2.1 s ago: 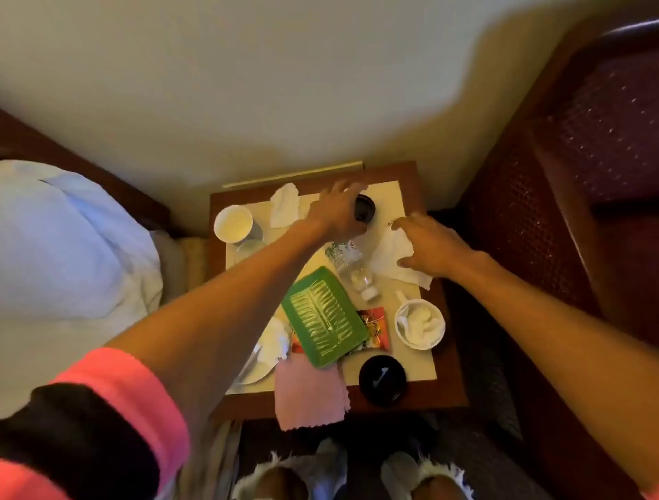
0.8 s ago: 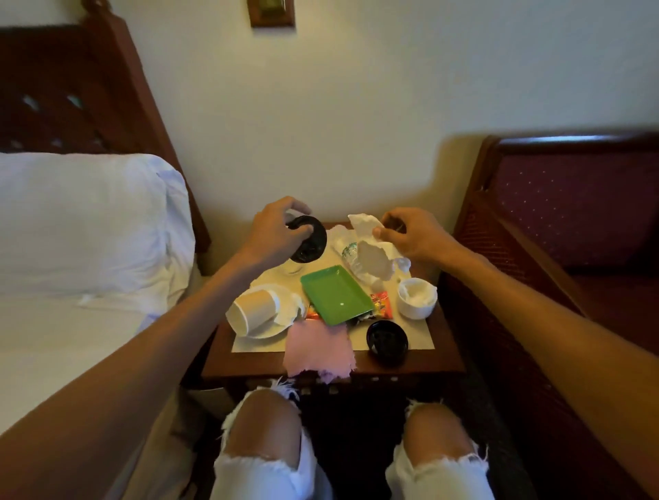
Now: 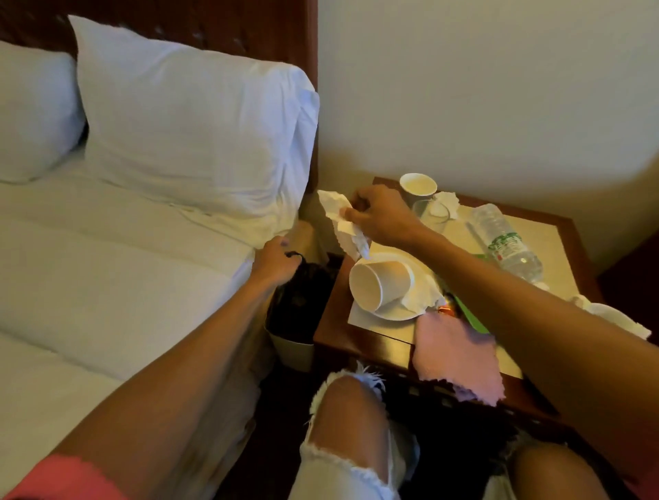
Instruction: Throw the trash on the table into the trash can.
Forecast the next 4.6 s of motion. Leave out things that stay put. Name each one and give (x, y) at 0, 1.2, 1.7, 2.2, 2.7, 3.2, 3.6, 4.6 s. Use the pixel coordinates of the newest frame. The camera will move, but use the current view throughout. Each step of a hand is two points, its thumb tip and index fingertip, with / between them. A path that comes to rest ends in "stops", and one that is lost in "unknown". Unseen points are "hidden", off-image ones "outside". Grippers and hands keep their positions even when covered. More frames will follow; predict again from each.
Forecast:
crumpled white tissue: (344, 224) hidden (305, 324) hidden hidden hidden hidden hidden
brown paper cup: (379, 283) (392, 280) (309, 249) (309, 320) stops
crumpled white tissue: (422, 291) (422, 291) (408, 293) (354, 258) (306, 277) hidden hidden hidden
black plastic cup lid: (553, 379) (553, 379) (553, 379) (553, 379) (553, 379) (553, 379) (557, 380) (437, 281)
crumpled white tissue: (618, 320) (618, 320) (618, 320) (618, 320) (618, 320) (618, 320) (612, 328) (543, 286)
left hand: (299, 254)/(291, 243) (404, 307)/(395, 262) (327, 254)/(300, 237) (291, 280)/(280, 273) (255, 276)/(259, 269) (466, 292)/(467, 288) (584, 423)/(577, 353) (472, 317)/(472, 262)
right hand: (341, 207)/(346, 210) (453, 277)/(452, 265) (402, 305)/(404, 275) (340, 242)/(342, 238) (309, 259)/(306, 248) (546, 279)/(533, 274) (644, 345)/(644, 312) (576, 282)/(573, 282)

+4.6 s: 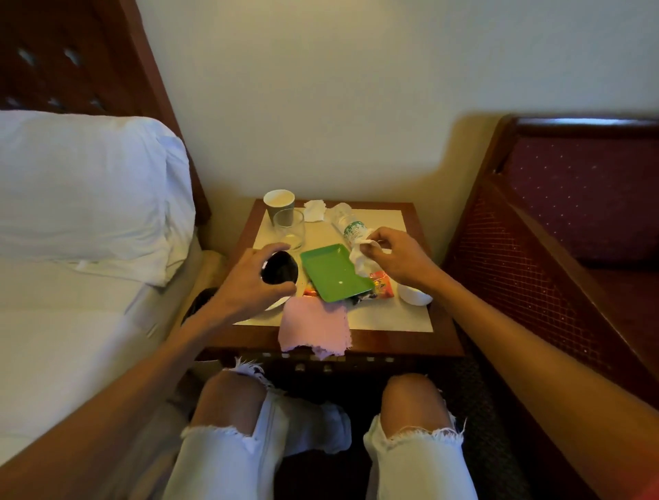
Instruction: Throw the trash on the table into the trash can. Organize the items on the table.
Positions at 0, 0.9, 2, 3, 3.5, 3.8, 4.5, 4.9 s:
crumpled white tissue: (361, 255) (205, 268) hidden hidden hidden hidden hidden hidden
dark paper cup with white interior: (279, 204) (279, 204) (279, 206) (191, 249) (190, 337) (190, 337) hidden hidden
crumpled white tissue: (314, 210) (314, 210) (314, 210) (232, 179) (192, 276) (168, 293) hidden hidden
left hand: (295, 287)/(290, 247) (168, 272)/(166, 283) (298, 182)/(282, 179) (191, 238)/(182, 242) (146, 271)/(152, 264) (138, 261)/(145, 253) (296, 238)/(298, 237) (351, 243)/(371, 222)
right hand: (360, 245)/(365, 246) (195, 259)/(195, 257) (316, 203)/(320, 191) (227, 174)/(230, 175) (194, 276)/(194, 266) (208, 259)/(204, 253) (380, 239)/(374, 236) (424, 239)/(420, 235)

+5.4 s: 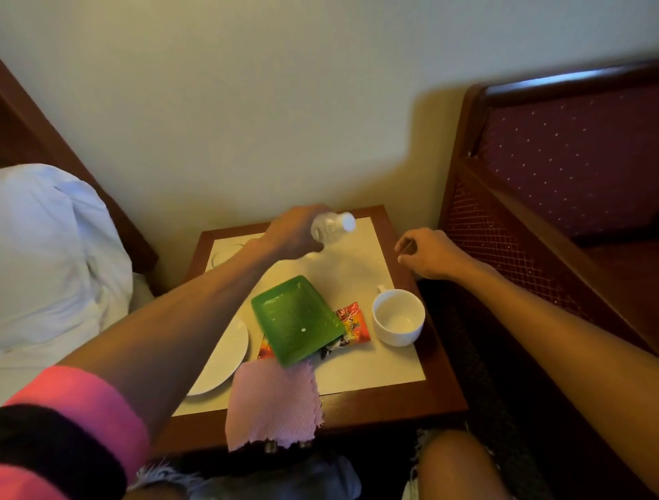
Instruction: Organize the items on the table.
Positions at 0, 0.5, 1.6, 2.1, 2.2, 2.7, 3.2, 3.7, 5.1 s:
clear plastic water bottle: (323, 228) (246, 210) (176, 255) (169, 271) (163, 280) (147, 303) (122, 304) (79, 316) (158, 286)
green rectangular tray: (298, 320) (298, 320) (319, 254) (314, 271) (310, 272) stops
pink towel: (273, 403) (273, 403) (273, 403) (273, 403) (273, 403) (275, 405) (306, 376) stops
round white plate: (216, 357) (216, 357) (216, 357) (216, 357) (216, 357) (216, 357) (216, 357) (189, 337) (211, 354)
left hand: (322, 246)/(329, 216) (255, 196)/(231, 185) (171, 231)/(153, 224) (173, 250)/(155, 237) (168, 258)/(149, 244) (154, 282)/(132, 266) (123, 283)/(103, 266) (81, 294)/(65, 280) (168, 261)/(148, 249)
right hand: (400, 255)/(398, 250) (320, 274)/(325, 265) (344, 244)/(354, 239) (334, 264)/(347, 258) (327, 265)/(340, 254) (245, 419)/(264, 364) (249, 352)/(262, 318) (229, 325)/(226, 334) (276, 311)/(296, 302)

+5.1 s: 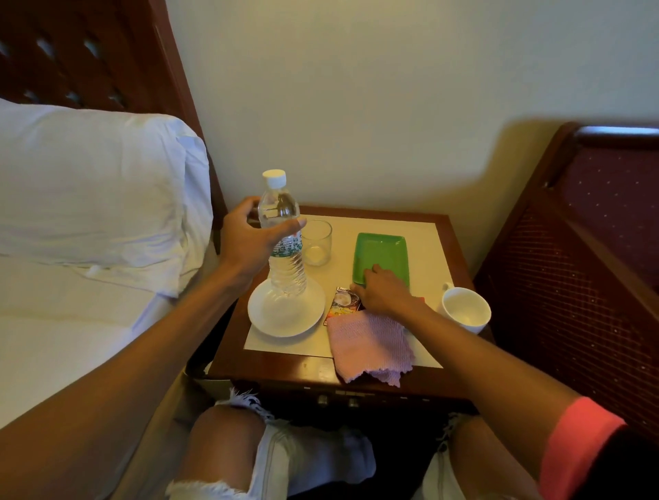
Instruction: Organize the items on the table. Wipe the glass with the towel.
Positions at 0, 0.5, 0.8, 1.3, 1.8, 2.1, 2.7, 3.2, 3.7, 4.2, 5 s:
clear plastic water bottle: (282, 236) (294, 217) (276, 206) (277, 201) (368, 176) (415, 179) stops
pink towel: (370, 346) (370, 346) (370, 346) (370, 346) (370, 346) (370, 346) (370, 346) (370, 346) (370, 345) (368, 292) (367, 350)
clear drinking glass: (315, 242) (315, 242) (315, 242) (320, 233) (420, 214) (442, 229) (441, 228) (394, 227) (296, 243) (285, 249) (290, 267)
left hand: (299, 217)/(279, 204) (302, 198)/(280, 188) (285, 192)/(266, 184) (286, 190)/(270, 182) (363, 168)/(346, 162) (410, 172)/(388, 166) (421, 192)/(390, 170) (366, 210)/(386, 231) (283, 232)/(303, 249) (267, 238)/(291, 253) (274, 252)/(294, 267)
right hand: (351, 284)/(366, 282) (331, 265)/(346, 241) (308, 255)/(334, 221) (306, 239)/(330, 219) (407, 221)/(429, 204) (429, 235)/(450, 223) (427, 235)/(447, 220) (389, 237)/(397, 209) (371, 335)/(363, 293) (368, 291)/(372, 278) (362, 373)/(361, 332)

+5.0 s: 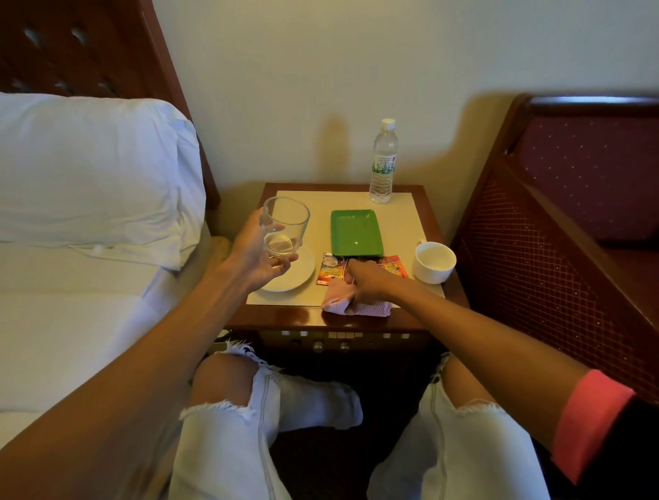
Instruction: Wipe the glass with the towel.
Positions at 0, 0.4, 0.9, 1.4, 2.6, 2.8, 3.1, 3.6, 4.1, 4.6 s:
pink towel: (353, 299) (370, 203) (352, 207) (340, 202) (350, 198) (337, 185) (331, 202) (342, 191) (334, 173) (356, 184)
clear drinking glass: (283, 227) (294, 221) (335, 200) (331, 194) (340, 185) (339, 181) (334, 202) (342, 191) (338, 185) (352, 172)
left hand: (268, 213)/(286, 227) (280, 209)/(291, 219) (312, 172)/(321, 181) (331, 161)/(339, 189) (333, 152)/(336, 160) (329, 148)/(336, 157) (341, 167)/(348, 178) (337, 159)/(341, 168) (334, 144)/(340, 153) (338, 121)/(344, 131)
right hand: (349, 314)/(347, 282) (362, 195)/(360, 210) (339, 201)/(353, 212) (336, 186)/(358, 191) (333, 182)/(361, 208) (334, 173)/(362, 191) (353, 176)/(370, 181) (341, 182)/(371, 196) (340, 168)/(366, 172) (343, 165)/(369, 196)

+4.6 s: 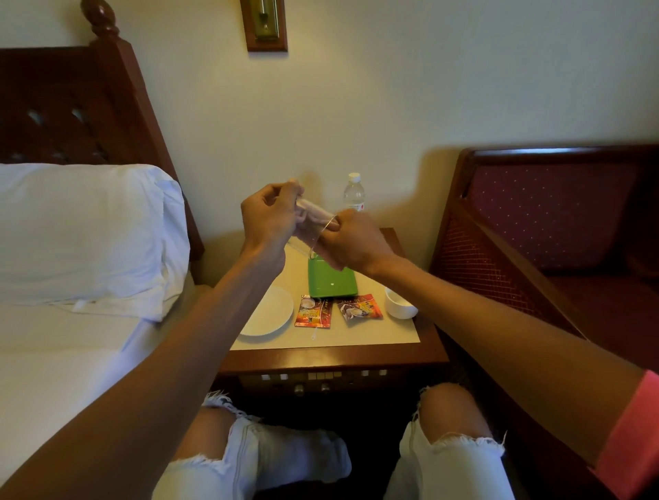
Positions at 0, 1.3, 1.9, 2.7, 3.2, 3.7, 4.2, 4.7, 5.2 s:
pink towel: (318, 234) (340, 241) (334, 242) (313, 248) (336, 241) (341, 240) (342, 246) (343, 212) (347, 250)
clear drinking glass: (313, 225) (297, 246) (306, 255) (303, 223) (323, 225) (327, 224) (337, 227) (329, 233) (325, 248)
left hand: (298, 185)/(304, 192) (287, 223)/(308, 229) (300, 218)/(324, 225) (302, 195)/(300, 200) (310, 199)/(306, 208) (328, 197)/(309, 212) (323, 195)/(315, 200) (321, 205)/(327, 213) (327, 218)/(330, 228)
right hand: (304, 220)/(329, 244) (340, 212)/(327, 225) (336, 206)/(335, 220) (323, 209)/(309, 215) (348, 194)/(323, 207) (351, 195)/(331, 212) (354, 201)/(331, 213) (357, 197)/(339, 206) (354, 212)/(340, 232)

